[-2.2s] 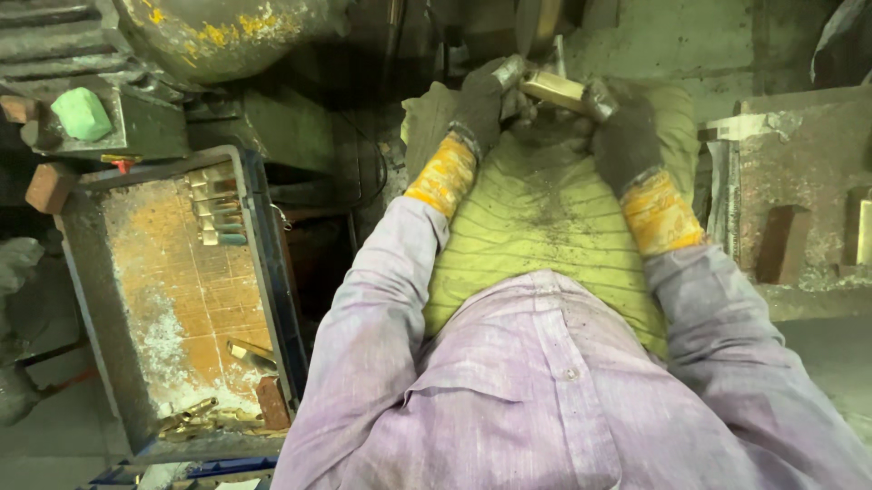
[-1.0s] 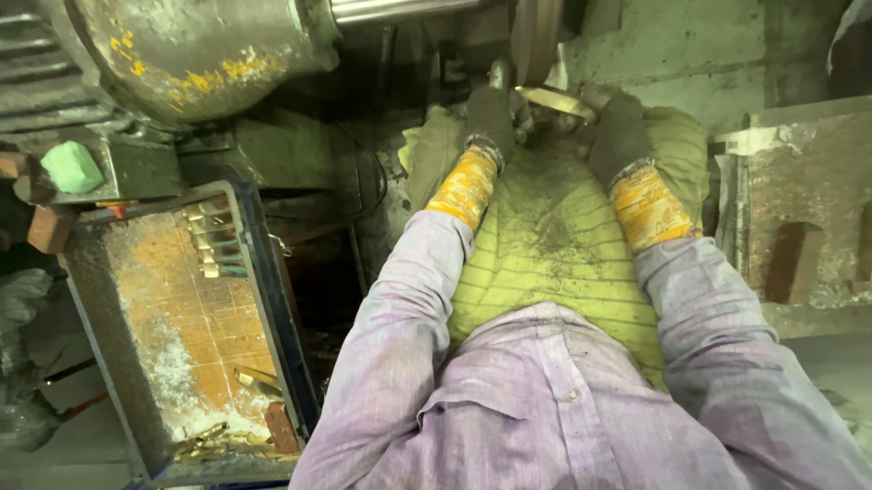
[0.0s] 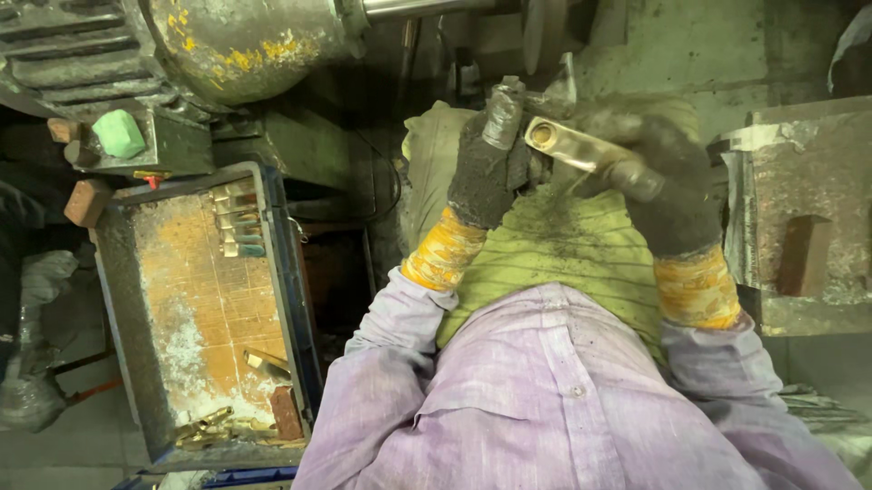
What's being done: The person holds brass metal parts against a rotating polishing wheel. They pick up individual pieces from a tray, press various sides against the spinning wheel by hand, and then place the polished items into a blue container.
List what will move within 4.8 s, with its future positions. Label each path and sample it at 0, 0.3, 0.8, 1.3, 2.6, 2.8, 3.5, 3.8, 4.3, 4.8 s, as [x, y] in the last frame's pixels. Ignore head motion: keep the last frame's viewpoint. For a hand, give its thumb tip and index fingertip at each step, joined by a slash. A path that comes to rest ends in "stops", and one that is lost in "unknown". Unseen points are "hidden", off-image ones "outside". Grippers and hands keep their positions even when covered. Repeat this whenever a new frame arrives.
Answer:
brass lever handle: [572, 146] [570, 172] [570, 182] [562, 158] [540, 126] [542, 122] [546, 120] [546, 120] [549, 124] [558, 130]
left hand: [535, 135]/[533, 135] [539, 112]/[546, 115] [541, 126]/[558, 129] [531, 115]/[548, 119] [496, 93]/[528, 128] [499, 85]/[526, 127] [520, 99]/[524, 94] [518, 100]/[523, 99] [521, 98]/[516, 81] [494, 98]/[523, 138]
right hand: [614, 155]/[604, 127] [567, 207]/[562, 188] [573, 209]/[551, 207] [556, 194]/[564, 165] [530, 148]/[534, 144] [531, 147]/[540, 121] [550, 122]/[537, 127] [554, 128]/[538, 125] [553, 124]/[538, 121] [584, 155]/[571, 174]

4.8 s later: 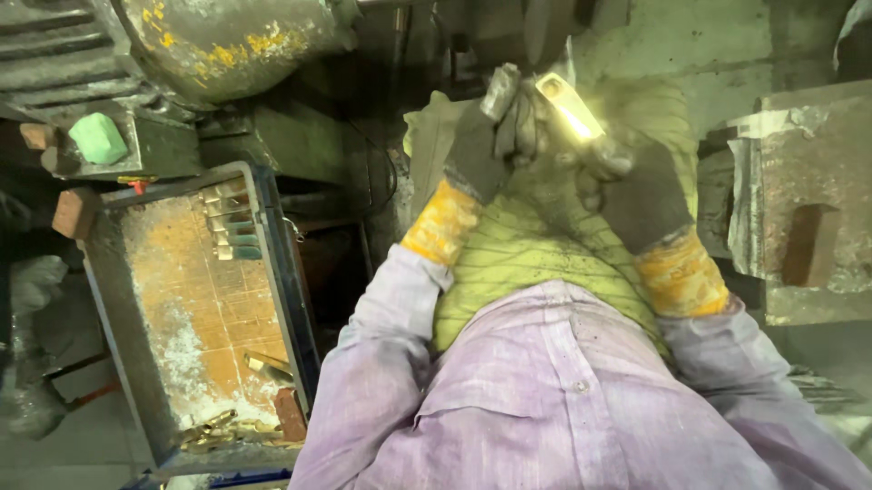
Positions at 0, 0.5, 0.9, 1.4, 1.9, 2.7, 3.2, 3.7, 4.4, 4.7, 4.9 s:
brass lever handle: [571, 109] [600, 145] [601, 154] [622, 171] [627, 179] [624, 172] [580, 116] [565, 99] [570, 98] [585, 129] [659, 122]
left hand: [502, 77]/[533, 119] [530, 149]/[536, 123] [531, 155]/[541, 139] [556, 154]/[577, 170] [571, 176]/[585, 160] [571, 164]/[586, 157] [524, 87]/[548, 99] [513, 57]/[521, 96] [516, 59]/[530, 94] [536, 133]/[526, 133] [566, 124]/[569, 104]
right hand: [599, 134]/[585, 155] [626, 154]/[609, 141] [638, 164]/[625, 148] [677, 144]/[645, 126] [688, 153]/[644, 139] [678, 149]/[648, 130] [636, 97]/[628, 109] [588, 132]/[593, 111] [591, 124]/[590, 85] [587, 156]/[599, 148] [659, 154]/[657, 160]

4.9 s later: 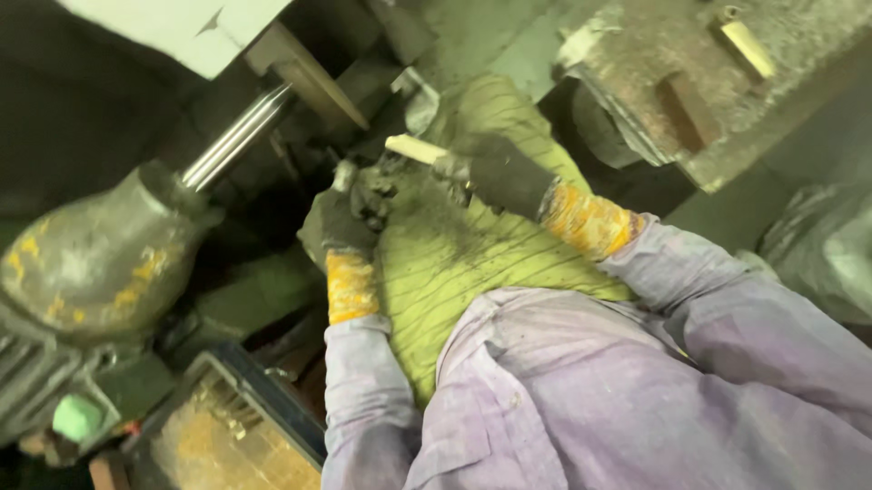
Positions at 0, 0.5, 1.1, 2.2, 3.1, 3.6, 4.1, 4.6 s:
brass lever handle: [420, 151] [568, 47] outside [669, 6] stops
reddish-brown polishing compound bar: [688, 110] [688, 110] [688, 110] [688, 110] [688, 110] [657, 122] [632, 35] [394, 172]
left hand: [367, 190]/[361, 171] [392, 146]/[389, 198] [390, 146]/[403, 165] [266, 217]/[299, 201] [267, 226]/[300, 209] [263, 221]/[299, 206] [262, 223]/[296, 208] [351, 210]/[337, 189]
right hand: [447, 166]/[455, 166] [640, 23]/[660, 40] [671, 4]/outside [581, 140]/[613, 101] [656, 83]/[697, 63] [635, 131]/[683, 120] [608, 76]/[619, 49] [399, 151]/[376, 137]

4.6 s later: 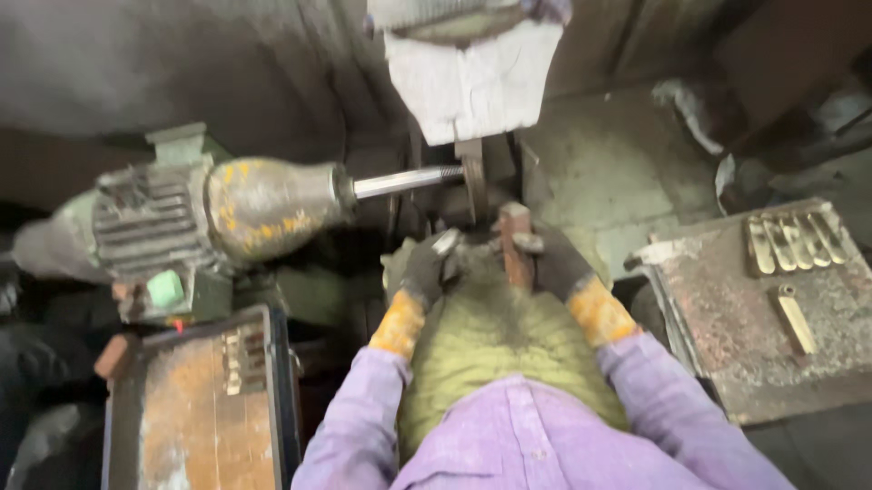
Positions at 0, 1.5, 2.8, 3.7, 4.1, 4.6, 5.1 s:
reddish-brown polishing compound bar: [516, 246] [532, 232] [739, 340] [732, 344] stops
left hand: [463, 259]/[460, 240] [481, 239]/[486, 261] [486, 242]/[489, 266] [412, 247]/[435, 243] [409, 243]/[436, 241] stops
right hand: [525, 236]/[511, 220] [522, 229]/[529, 218] [744, 312]/[783, 292] [493, 253]/[472, 253] [480, 270]/[473, 270] [478, 270]/[471, 267] [480, 276]/[476, 280]

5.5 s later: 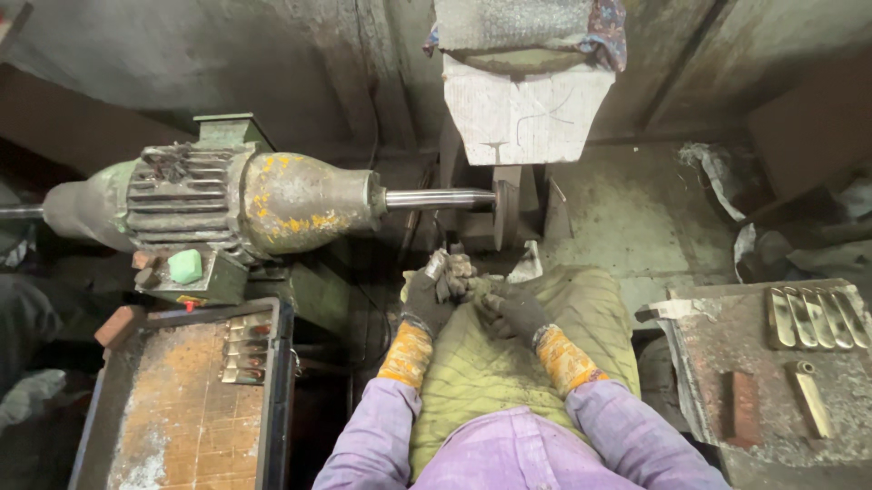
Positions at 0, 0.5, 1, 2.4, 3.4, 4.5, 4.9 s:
brass lever handle: hidden hidden hidden outside hidden [229, 424] [444, 289]
left hand: [435, 252]/[460, 259] [434, 248]/[458, 254] [434, 250]/[459, 251] [426, 252]/[442, 253] [243, 487]/outside [220, 413]/[212, 416] [449, 269]/[442, 250]
right hand: [489, 294]/[483, 298] [489, 299]/[485, 299] [490, 297]/[485, 300] [489, 293]/[484, 294] [487, 300]/[485, 307] [483, 289]/[480, 291] [500, 286]/[488, 277]

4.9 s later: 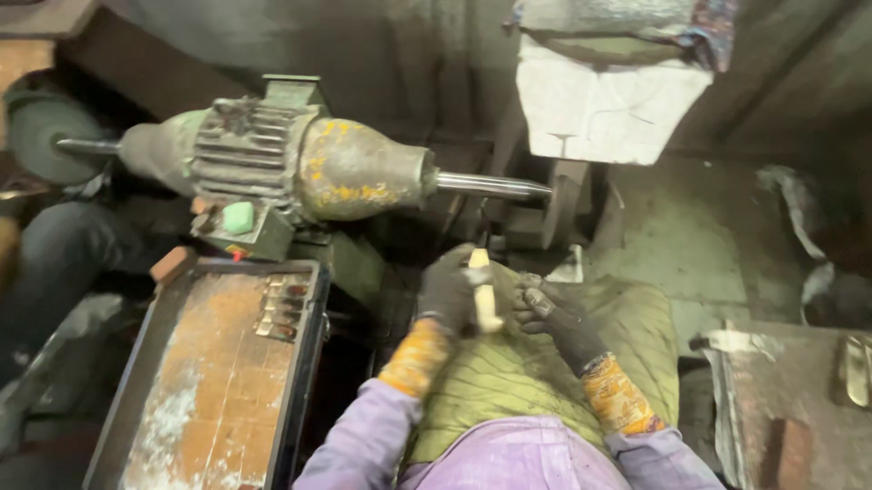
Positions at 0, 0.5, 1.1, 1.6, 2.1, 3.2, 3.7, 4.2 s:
brass lever handle: [484, 290] [582, 303] [564, 309] [562, 283] [557, 277] stops
left hand: [489, 272]/[483, 252] [511, 269]/[495, 256] [556, 270]/[561, 269] [547, 259]/[556, 259] [541, 269]/[556, 272] [541, 266]/[546, 279] [543, 264]/[548, 268] [548, 268]/[547, 272]
right hand: [537, 298]/[525, 287] [573, 305]/[562, 316] [563, 298]/[549, 301] [554, 310]/[572, 289] [549, 294]/[553, 294] [551, 286]/[555, 288] [543, 285]/[560, 282] [546, 285]/[551, 285]

